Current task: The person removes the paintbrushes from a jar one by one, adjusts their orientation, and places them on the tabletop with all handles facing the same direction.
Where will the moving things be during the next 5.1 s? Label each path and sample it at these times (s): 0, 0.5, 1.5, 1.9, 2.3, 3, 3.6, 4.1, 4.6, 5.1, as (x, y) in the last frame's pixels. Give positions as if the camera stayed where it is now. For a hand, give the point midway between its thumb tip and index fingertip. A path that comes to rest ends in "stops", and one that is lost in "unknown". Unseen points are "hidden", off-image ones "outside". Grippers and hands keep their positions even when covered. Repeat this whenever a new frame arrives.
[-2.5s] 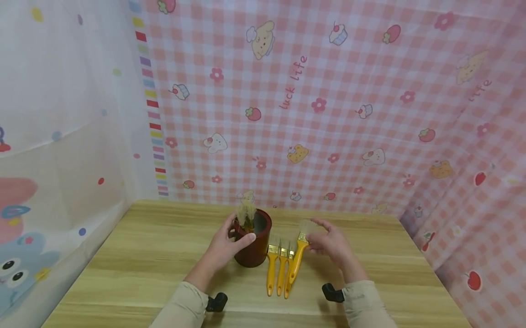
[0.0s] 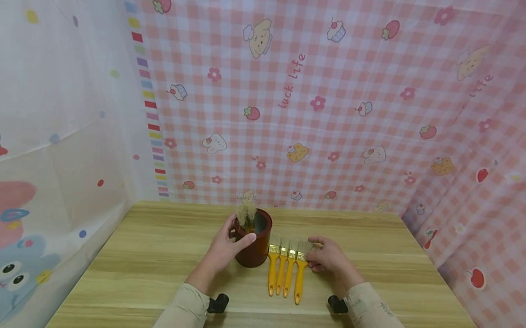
yellow-handled paintbrush: (249, 218) (249, 218) (249, 218) (249, 218) (252, 216) (258, 210) (286, 201) (310, 218) (321, 262) (315, 273)
right hand: (303, 243) (307, 240) (286, 210) (255, 205) (250, 206) (257, 191) (294, 180) (315, 197) (319, 233) (311, 245)

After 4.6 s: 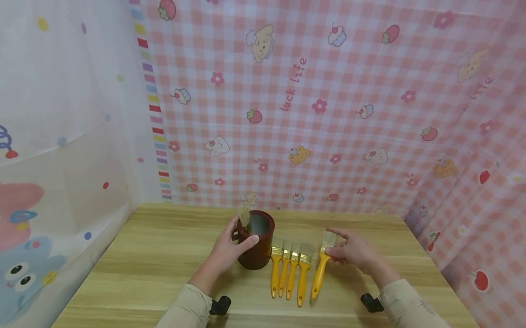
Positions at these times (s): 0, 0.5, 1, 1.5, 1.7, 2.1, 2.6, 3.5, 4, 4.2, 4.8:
yellow-handled paintbrush: (323, 262) (317, 274) stops
yellow-handled paintbrush: (245, 219) (245, 219) (245, 219) (245, 219) (245, 219) (245, 219) (251, 215) (262, 204) (275, 183) (291, 174) (359, 205)
right hand: (321, 235) (314, 247) (312, 250) (314, 231) (300, 210) (245, 205) (247, 208) (259, 182) (281, 162) (307, 156) (368, 189)

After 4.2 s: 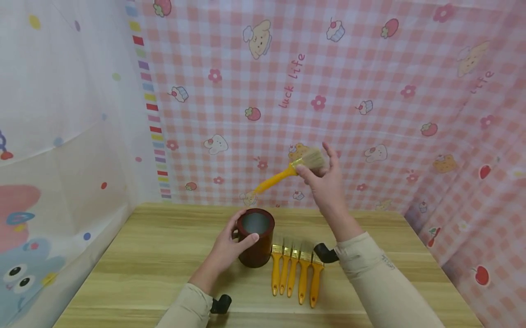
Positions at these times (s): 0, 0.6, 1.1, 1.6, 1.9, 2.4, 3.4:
yellow-handled paintbrush: (290, 171) (359, 202) (346, 262) (331, 275) stops
right hand: (306, 153) (368, 186) (344, 237) (329, 245) (328, 247) stops

